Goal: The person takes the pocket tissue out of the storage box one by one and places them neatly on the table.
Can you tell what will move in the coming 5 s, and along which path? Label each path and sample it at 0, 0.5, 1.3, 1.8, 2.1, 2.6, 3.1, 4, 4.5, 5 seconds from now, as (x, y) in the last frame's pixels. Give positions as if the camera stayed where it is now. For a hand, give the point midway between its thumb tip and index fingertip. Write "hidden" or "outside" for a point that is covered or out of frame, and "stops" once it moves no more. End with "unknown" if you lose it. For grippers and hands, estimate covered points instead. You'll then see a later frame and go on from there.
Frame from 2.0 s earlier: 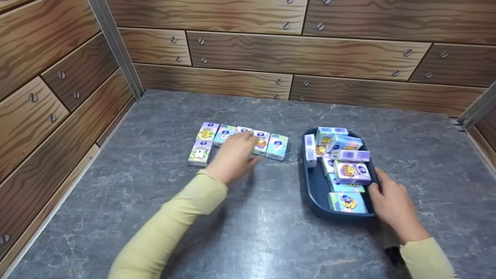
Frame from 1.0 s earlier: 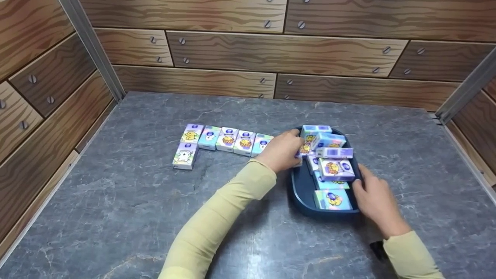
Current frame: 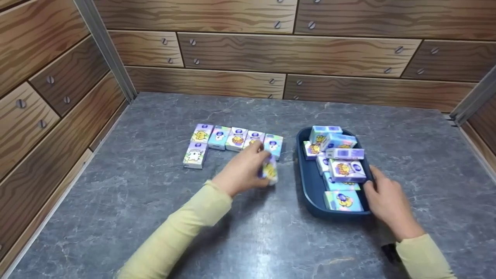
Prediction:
purple tissue pack with yellow character: (270, 170) (236, 187) (221, 166) (216, 154) (215, 153) (215, 153) (214, 153) (215, 158) stops
left hand: (278, 172) (246, 193) (232, 177) (229, 165) (228, 164) (228, 164) (234, 168) (345, 197) (351, 207) (351, 206)

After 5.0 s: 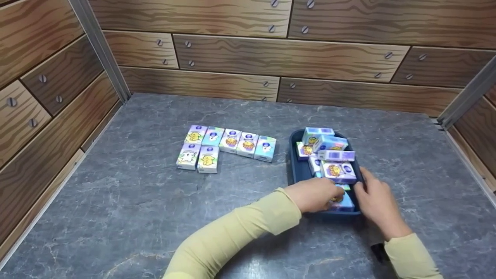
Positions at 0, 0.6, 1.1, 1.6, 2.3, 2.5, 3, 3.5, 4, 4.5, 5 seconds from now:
light blue tissue pack with yellow and blue cartoon: (339, 202) (338, 198) (339, 198) (335, 196) (278, 177) (254, 181) (239, 190) (235, 167) (232, 159) (227, 156) (226, 155)
left hand: (341, 207) (340, 200) (340, 199) (334, 197) (283, 181) (257, 185) (244, 199) (242, 175) (240, 171) (236, 168) (234, 166)

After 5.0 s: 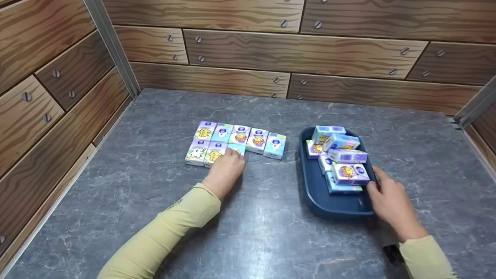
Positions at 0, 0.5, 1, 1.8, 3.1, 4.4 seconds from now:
purple tissue pack with orange lion: (350, 173) (350, 173) (350, 173) (351, 174) (341, 169) (258, 172)
left hand: (243, 163) (256, 165) (329, 172) (350, 190) (341, 183) (264, 183)

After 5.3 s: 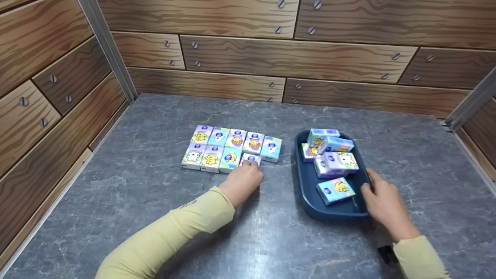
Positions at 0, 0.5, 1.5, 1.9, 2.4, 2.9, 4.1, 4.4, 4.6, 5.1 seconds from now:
light blue tissue pack with yellow character: (336, 191) (336, 191) (336, 191) (336, 191) (354, 197) (345, 187) (298, 152) (278, 174) (275, 182) (275, 182)
left hand: (261, 177) (260, 173) (282, 169) (335, 174) (356, 194) (352, 196) (305, 166) (285, 184) (284, 191) (281, 187)

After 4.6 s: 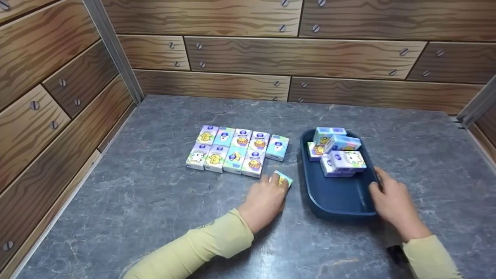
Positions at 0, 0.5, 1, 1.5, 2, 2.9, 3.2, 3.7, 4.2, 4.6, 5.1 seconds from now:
light blue tissue pack with yellow character: (281, 181) (281, 181) (278, 167) (276, 164) stops
purple tissue pack with white cat: (349, 160) (349, 160) (349, 160) (349, 160) (349, 160) (355, 160) (354, 160) (348, 160) (350, 165) (351, 157) (261, 157)
left hand: (290, 191) (287, 186) (288, 179) (287, 175) (288, 174) (356, 163) (353, 170) (351, 169) (352, 174) (350, 171) (271, 172)

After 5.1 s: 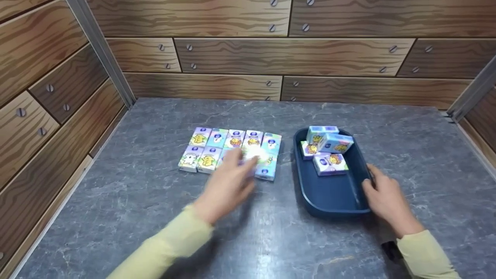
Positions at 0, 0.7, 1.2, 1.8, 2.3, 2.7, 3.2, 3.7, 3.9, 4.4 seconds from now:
purple tissue pack with white cat: (253, 157) (180, 191) (186, 181) (186, 177) stops
left hand: (264, 173) (195, 198) (201, 189) (202, 184) (202, 185) (222, 186) (310, 162) (350, 145) (347, 144) (340, 142)

